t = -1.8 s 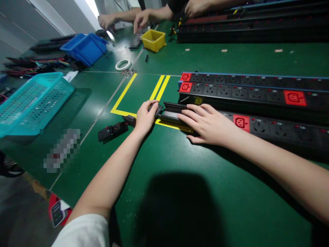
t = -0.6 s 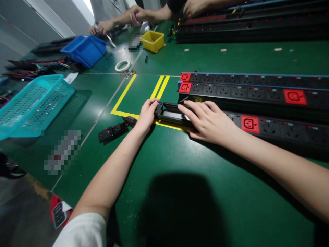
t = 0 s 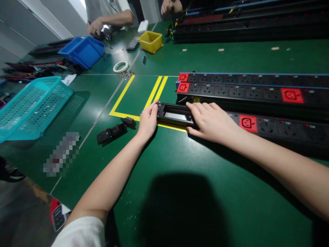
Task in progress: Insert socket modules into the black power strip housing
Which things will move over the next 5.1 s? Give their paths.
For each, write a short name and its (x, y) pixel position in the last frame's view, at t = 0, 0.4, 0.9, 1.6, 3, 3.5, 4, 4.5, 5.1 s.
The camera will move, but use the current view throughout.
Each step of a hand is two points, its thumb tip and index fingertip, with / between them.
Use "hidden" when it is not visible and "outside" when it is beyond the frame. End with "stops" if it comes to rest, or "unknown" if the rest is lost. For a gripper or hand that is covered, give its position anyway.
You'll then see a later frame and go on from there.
black socket module: (161, 111) (164, 111) (176, 113) (171, 114) (183, 110) (184, 110) hidden hidden hidden
black socket module: (129, 122) (129, 122) (129, 122) (129, 122) (129, 122) (129, 122) (129, 122) (130, 118) (132, 113)
red socket module: (248, 123) (248, 123) (248, 123) (248, 123) (248, 123) (248, 123) (260, 125) stops
left hand: (157, 103)/(161, 103) (162, 107)/(161, 107) (170, 113)/(171, 113) (172, 114)/(172, 110) (155, 108)/(158, 109) (155, 108)/(155, 110) (156, 109)/(154, 111) (155, 109)/(157, 111) (156, 109)/(157, 108)
right hand: (188, 126)/(188, 104) (188, 126)/(188, 104) (189, 125)/(187, 103) (189, 126)/(177, 108) (187, 128)/(175, 116) (189, 125)/(176, 116) (188, 122)/(186, 120) stops

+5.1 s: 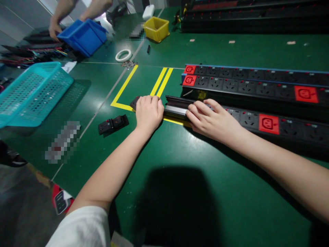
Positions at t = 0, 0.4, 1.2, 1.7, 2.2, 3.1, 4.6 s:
black socket module: (136, 104) (143, 102) (156, 100) (157, 104) (161, 102) stops
left hand: (160, 102)/(160, 101) (142, 101)/(148, 93) (158, 100)/(155, 93) (155, 96)/(154, 97) (158, 92)/(159, 95) (157, 96)/(158, 96) (153, 90)/(160, 95)
right hand: (194, 120)/(189, 113) (193, 121)/(185, 114) (193, 120)/(187, 113) (193, 121)/(187, 112) (193, 121)/(185, 110) (192, 120)/(189, 103) (192, 121)/(189, 103)

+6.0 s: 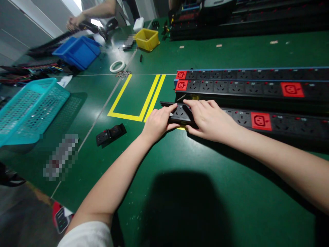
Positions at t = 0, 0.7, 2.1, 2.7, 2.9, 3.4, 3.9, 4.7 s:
black socket module: (118, 131) (118, 131) (148, 115) (147, 113) (147, 112) (146, 109) (146, 109) (150, 102)
red socket module: (261, 121) (261, 121) (261, 121) (274, 122) (278, 122) stops
left hand: (180, 126)/(176, 107) (173, 119)/(169, 106) (153, 119)/(141, 107) (152, 118)/(140, 106) (152, 117)/(141, 106) (147, 110)/(142, 104) (146, 111)/(141, 106) (146, 93)/(151, 91)
right hand: (187, 125)/(185, 103) (187, 125)/(184, 103) (184, 137)/(169, 115) (182, 133)/(177, 118) (182, 132)/(181, 119) stops

